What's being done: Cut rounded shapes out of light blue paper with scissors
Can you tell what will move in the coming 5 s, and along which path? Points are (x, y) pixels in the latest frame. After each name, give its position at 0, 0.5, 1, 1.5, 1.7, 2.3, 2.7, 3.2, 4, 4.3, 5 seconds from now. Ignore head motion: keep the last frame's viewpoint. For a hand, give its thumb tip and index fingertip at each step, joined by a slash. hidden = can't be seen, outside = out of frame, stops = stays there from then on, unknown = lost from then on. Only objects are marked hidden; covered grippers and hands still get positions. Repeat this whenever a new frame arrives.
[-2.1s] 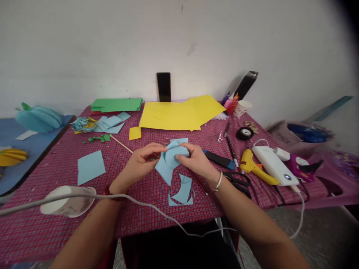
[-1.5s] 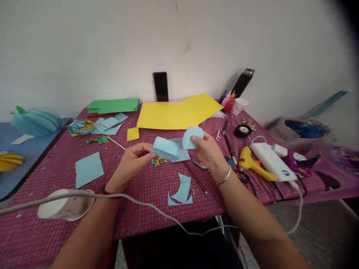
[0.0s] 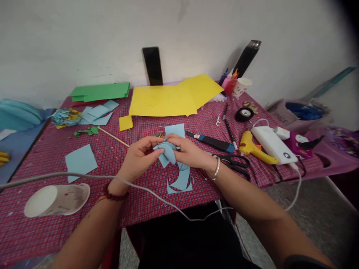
folded light blue paper rectangle: (164, 155) (164, 152) (164, 153) (163, 145) (165, 143) (167, 141) (167, 140) (166, 140) (158, 134) stops
rounded light blue paper cutout: (168, 151) (170, 144) (167, 145) (165, 146) hidden hidden hidden hidden (164, 137) hidden hidden
left hand: (165, 151)/(165, 142) (157, 144)/(154, 146) (160, 145)/(157, 134) (158, 141)/(156, 135) (155, 138)/(158, 145) (160, 141)/(164, 146) (165, 148)/(165, 146) (165, 147)/(165, 147) (154, 140)/(151, 142) (154, 140)/(151, 141) (153, 140)/(148, 144)
right hand: (166, 153)/(164, 155) (166, 146)/(167, 148) (169, 147)/(170, 148) (167, 148)/(172, 150) (168, 146)/(173, 148) (170, 146)/(175, 148) (170, 145)/(175, 147) (171, 145)/(175, 147) (174, 128)/(173, 137) (165, 141)/(168, 148) (170, 139)/(173, 142)

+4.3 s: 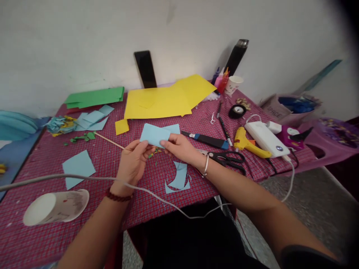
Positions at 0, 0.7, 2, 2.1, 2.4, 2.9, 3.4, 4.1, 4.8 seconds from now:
folded light blue paper rectangle: (154, 135) (153, 137) (156, 138) (156, 138) (156, 137) (158, 138) (153, 138) (117, 131) (126, 132)
left hand: (149, 142)/(146, 143) (148, 143)/(144, 147) (151, 145)/(149, 150) (151, 145)/(149, 150) (149, 142)/(147, 146) (150, 143)/(149, 149) (156, 145)/(154, 151) (119, 136)/(115, 143) (126, 137)/(124, 143)
right hand: (160, 143)/(164, 149) (165, 140)/(168, 143) (162, 142)/(170, 144) (162, 142)/(170, 144) (164, 140)/(170, 142) (161, 145)/(167, 147) (157, 147)/(159, 148) (154, 117)/(152, 108) (186, 93)/(182, 92)

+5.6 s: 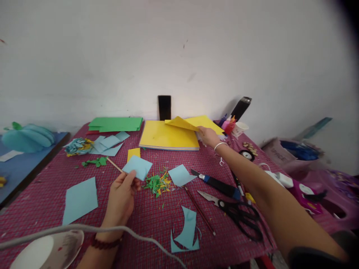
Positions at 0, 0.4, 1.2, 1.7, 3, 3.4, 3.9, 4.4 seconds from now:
folded light blue paper rectangle: (138, 167) (153, 180) (148, 206) stops
loose yellow paper sheets: (191, 125) (177, 134) (188, 131) (201, 127) (167, 174) (168, 179) (174, 162) (169, 166)
pack of colored paper in clear plastic sleeve: (165, 137) (165, 137) (165, 137) (165, 137) (183, 127) (185, 129) (177, 128) (174, 128)
left hand: (137, 172)/(133, 177) (152, 181)/(150, 187) (145, 160)/(144, 164) (165, 147)/(164, 142) (168, 128)/(162, 130) (177, 133)/(168, 133) (160, 139)/(158, 139) (157, 140)/(153, 143)
right hand: (199, 132)/(196, 129) (177, 145)/(172, 138) (192, 140)/(188, 137) (221, 135)/(215, 128) (174, 190)/(165, 183) (169, 200)/(163, 194) (182, 175)/(174, 167) (182, 151)/(177, 146)

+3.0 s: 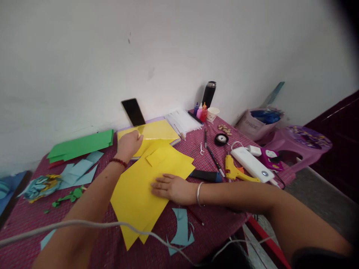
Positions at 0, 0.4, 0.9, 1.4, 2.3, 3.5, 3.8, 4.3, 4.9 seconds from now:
loose yellow paper sheets: (149, 187) (149, 192) (153, 170) (153, 174) (155, 175) (161, 167) (159, 171) (160, 169) (159, 166)
pack of colored paper in clear plastic sleeve: (151, 134) (154, 136) (148, 136) (146, 136) (145, 139) (145, 138) (145, 140) (145, 137) (149, 139)
left hand: (142, 136)/(137, 139) (152, 138)/(144, 141) (136, 150)/(136, 150) (134, 152)/(131, 155) (121, 159)/(120, 159) (135, 169)/(136, 171) (128, 170)/(127, 169) (132, 165)/(131, 163) (132, 156)/(129, 155)
right hand: (162, 197)/(152, 192) (158, 209)/(152, 205) (167, 179)/(158, 173) (162, 155)/(157, 150) (160, 205)/(152, 202) (155, 200)/(147, 184) (142, 156)/(140, 152) (130, 150)/(133, 150) (132, 155)/(135, 156)

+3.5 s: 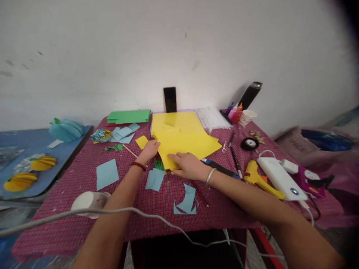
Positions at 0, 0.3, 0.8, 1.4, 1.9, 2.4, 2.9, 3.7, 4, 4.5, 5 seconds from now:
loose yellow paper sheets: (182, 148) (179, 152) (180, 150) (180, 148) (179, 149) (182, 145) (183, 144) (174, 141) (170, 140) (171, 136) (172, 131)
left hand: (161, 143)/(161, 146) (156, 142)/(155, 142) (160, 140)/(158, 138) (162, 133)/(159, 131) (164, 143)/(166, 146) (167, 137)/(166, 136) (166, 138)/(163, 131) unknown
right hand: (172, 169)/(169, 156) (170, 135)/(168, 131) (161, 128)/(163, 129) (162, 132)/(163, 134) (161, 131)/(162, 133) (157, 128)/(158, 130) (157, 126)/(158, 128) (158, 130)/(159, 132) (157, 129)/(158, 131) (168, 127)/(169, 127) (182, 127)/(183, 126)

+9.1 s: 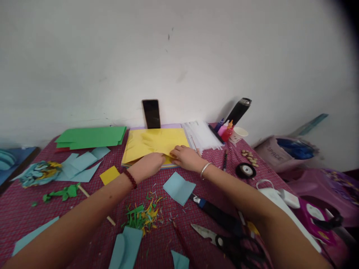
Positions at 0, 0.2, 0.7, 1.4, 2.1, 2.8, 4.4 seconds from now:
pack of colored paper in clear plastic sleeve: (156, 143) (155, 143) (156, 143) (156, 145) (157, 145) (162, 138) (161, 144)
left hand: (159, 163)/(161, 165) (157, 162)/(159, 165) (153, 162)/(154, 162) (154, 169)/(156, 169) (153, 162)/(155, 163) (154, 138)/(154, 139) (72, 194)/(87, 186)
right hand: (173, 162)/(173, 156) (171, 164)/(170, 156) (168, 162)/(170, 155) (180, 154)/(176, 151) (185, 147)/(180, 146) (183, 137)/(180, 138) (151, 144)/(151, 143)

